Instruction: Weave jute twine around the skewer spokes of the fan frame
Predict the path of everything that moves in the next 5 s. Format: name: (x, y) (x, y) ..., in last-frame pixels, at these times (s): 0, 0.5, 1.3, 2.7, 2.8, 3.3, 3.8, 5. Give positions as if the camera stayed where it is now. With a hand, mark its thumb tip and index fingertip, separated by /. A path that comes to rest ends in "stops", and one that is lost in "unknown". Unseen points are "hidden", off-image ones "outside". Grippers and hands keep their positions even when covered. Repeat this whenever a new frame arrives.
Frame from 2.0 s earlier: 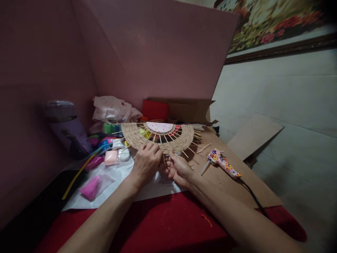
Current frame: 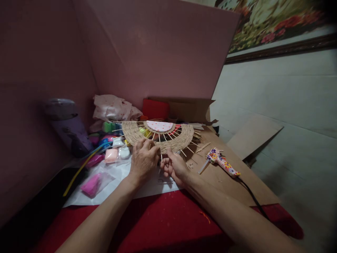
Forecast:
left hand: (158, 153)/(161, 150) (157, 153)/(161, 151) (157, 151)/(162, 150) (156, 151)/(161, 146) (159, 154)/(163, 150) (159, 153)/(162, 148) (162, 160)/(160, 160) (155, 158)/(153, 161)
right hand: (169, 145)/(163, 157) (169, 145)/(163, 157) (169, 146)/(161, 156) (170, 144)/(160, 156) (170, 144)/(161, 156) (172, 143)/(163, 156) (175, 143)/(158, 156) (175, 144)/(176, 155)

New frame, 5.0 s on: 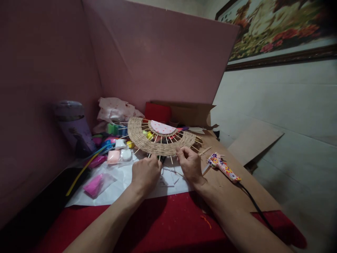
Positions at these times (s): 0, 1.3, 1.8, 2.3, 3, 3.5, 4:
left hand: (157, 160)/(155, 163) (165, 159)/(162, 162) (165, 159)/(163, 161) (165, 157)/(163, 159) (167, 159)/(164, 162) (165, 156)/(163, 159) (165, 156)/(163, 159)
right hand: (177, 146)/(178, 157) (169, 168)/(169, 172) (169, 169)/(168, 172) (169, 170)/(168, 172) (166, 169)/(168, 173) (169, 171)/(169, 173) (170, 171)/(169, 173)

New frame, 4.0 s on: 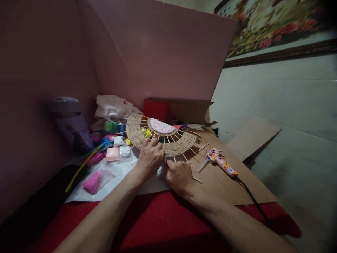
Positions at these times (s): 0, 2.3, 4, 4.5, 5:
floral-patterned hot glue gun: (222, 162) (184, 156) (185, 156) (188, 156) (220, 156)
right hand: (169, 166)/(168, 168) (178, 163)/(176, 160) (177, 164)/(175, 162) (181, 163)/(188, 174) (216, 158)/(218, 158)

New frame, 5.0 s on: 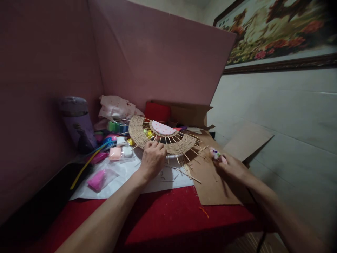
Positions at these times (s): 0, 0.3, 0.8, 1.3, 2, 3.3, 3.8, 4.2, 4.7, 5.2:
floral-patterned hot glue gun: (219, 158) (217, 162) (221, 165) stops
left hand: (166, 151)/(164, 155) (166, 151)/(164, 155) (166, 152)/(164, 155) (167, 153)/(164, 155) (168, 154)/(166, 157) (168, 154)/(166, 156) (170, 155)/(170, 154) (168, 154)/(169, 151) (166, 154)/(170, 152) (161, 150)/(168, 143)
right hand: (215, 160)/(216, 160) (216, 161)/(216, 159) (166, 163)/(168, 175) (163, 159)/(164, 168) (167, 157)/(165, 166) stops

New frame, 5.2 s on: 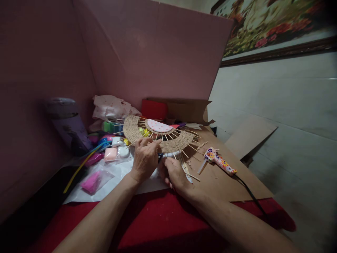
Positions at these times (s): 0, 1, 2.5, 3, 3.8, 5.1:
left hand: (156, 149)/(163, 141) (160, 151)/(168, 142) (153, 151)/(162, 137) (153, 150)/(162, 136) (164, 154)/(170, 144) (158, 147)/(160, 159)
right hand: (163, 158)/(161, 168) (163, 157)/(162, 168) (164, 161)/(161, 166) (164, 160)/(161, 166) (165, 158)/(164, 168) (168, 152)/(164, 162)

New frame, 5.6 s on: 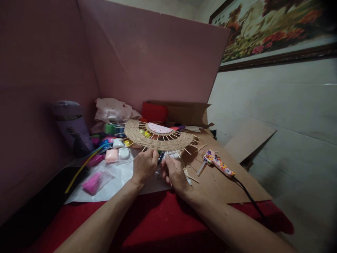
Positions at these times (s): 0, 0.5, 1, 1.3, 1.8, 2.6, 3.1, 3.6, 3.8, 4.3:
semicircular jute and skewer fan frame: (158, 136) (165, 135) (165, 136) (165, 136) (166, 137) (164, 137) stops
left hand: (157, 150)/(157, 160) (153, 145)/(153, 155) (149, 142)/(149, 153) (147, 142)/(146, 152) (146, 143)/(145, 150) (145, 144)/(144, 149) (146, 143)/(141, 144) (166, 153)/(165, 157) (169, 155)/(167, 157) (169, 155)/(167, 156)
right hand: (167, 154)/(162, 166) (160, 158)/(156, 169) (159, 163)/(157, 177) (168, 159)/(169, 169) (170, 158)/(177, 165) (173, 163)/(174, 167) (172, 163)/(175, 167) (171, 164)/(172, 166) (173, 166)/(172, 167) (173, 169)/(171, 169)

